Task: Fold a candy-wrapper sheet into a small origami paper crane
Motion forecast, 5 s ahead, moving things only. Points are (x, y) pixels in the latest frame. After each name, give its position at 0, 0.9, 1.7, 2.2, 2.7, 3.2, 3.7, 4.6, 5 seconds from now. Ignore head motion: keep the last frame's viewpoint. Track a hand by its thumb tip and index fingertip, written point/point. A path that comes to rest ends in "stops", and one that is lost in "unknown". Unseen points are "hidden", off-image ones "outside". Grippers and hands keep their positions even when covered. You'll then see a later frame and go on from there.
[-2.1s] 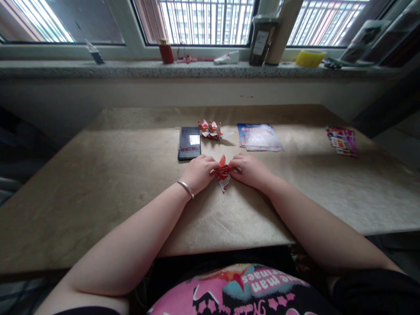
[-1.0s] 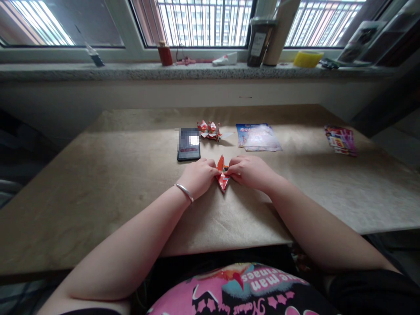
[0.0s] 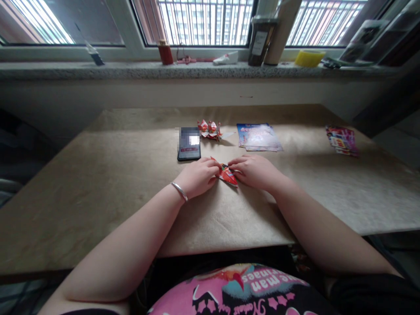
right hand: (234, 172)/(228, 174) (229, 173)/(227, 174) (228, 176)/(225, 174) (227, 178)/(225, 177) (227, 178)/(224, 178) (223, 179)/(222, 179) (225, 176)/(225, 177) stops

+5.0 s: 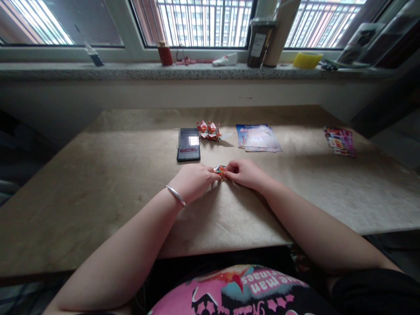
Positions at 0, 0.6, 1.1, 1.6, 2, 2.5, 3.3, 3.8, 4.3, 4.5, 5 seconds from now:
left hand: (212, 180)/(219, 181) (218, 180)/(217, 180) (219, 181)/(217, 181) (215, 179)/(219, 180) (214, 179)/(219, 179) (213, 179)/(215, 182) (207, 180)/(209, 184) (209, 180)/(210, 182) (215, 180)/(218, 181) (215, 181)/(218, 180) (211, 180)/(213, 180)
right hand: (225, 174)/(229, 177) (226, 174)/(229, 177) (226, 175)/(229, 176) (227, 176)/(224, 177) (227, 177)/(225, 179) (227, 178)/(226, 180) (232, 178)/(230, 181) (236, 177)/(235, 180) (228, 177)/(227, 179) (227, 177)/(228, 180) (231, 177)/(231, 179)

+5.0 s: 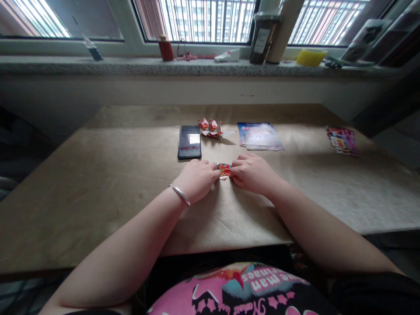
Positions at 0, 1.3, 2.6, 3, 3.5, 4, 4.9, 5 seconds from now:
left hand: (212, 178)/(215, 179) (221, 174)/(217, 175) (220, 174)/(219, 176) (222, 184)/(219, 176) (217, 176)/(222, 175) stops
right hand: (233, 175)/(233, 178) (229, 176)/(226, 171) (225, 181)/(225, 178) (225, 181)/(225, 176) (226, 178)/(225, 176) (227, 176)/(226, 176) (224, 178)/(223, 176) (223, 178)/(223, 177)

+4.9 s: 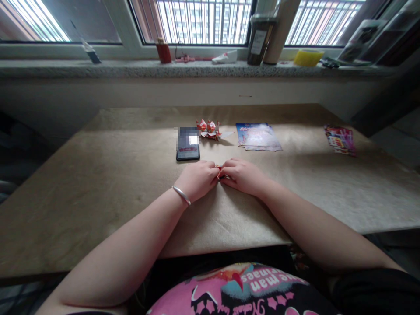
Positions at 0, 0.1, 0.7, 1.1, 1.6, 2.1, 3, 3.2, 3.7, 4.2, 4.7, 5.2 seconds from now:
right hand: (221, 179)/(221, 178) (221, 179)/(220, 178) (221, 178)/(219, 178) (222, 177)/(221, 178) (223, 176)/(223, 177) (224, 176)/(224, 177) (225, 174)/(226, 176) (225, 173)/(226, 176) (225, 173)/(226, 175) (226, 176)/(224, 178) (228, 176)/(226, 179) (234, 177)/(231, 180)

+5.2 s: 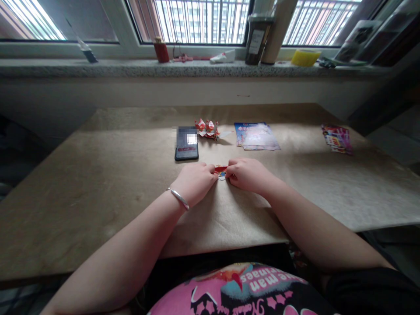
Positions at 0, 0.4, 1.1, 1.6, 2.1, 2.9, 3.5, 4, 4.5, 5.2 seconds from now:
left hand: (214, 180)/(211, 182) (211, 181)/(211, 183) (210, 180)/(206, 184) (213, 176)/(205, 178) (215, 174)/(215, 163) (216, 175)/(220, 159) (216, 175)/(222, 163) (220, 177)/(217, 176) stops
right hand: (232, 177)/(230, 179) (234, 177)/(231, 180) (235, 176)/(231, 180) (232, 176)/(235, 178) (226, 173)/(224, 163) (223, 174)/(219, 162) (227, 173)/(225, 170) (224, 175)/(223, 175) (226, 181)/(223, 178) (226, 177)/(222, 177)

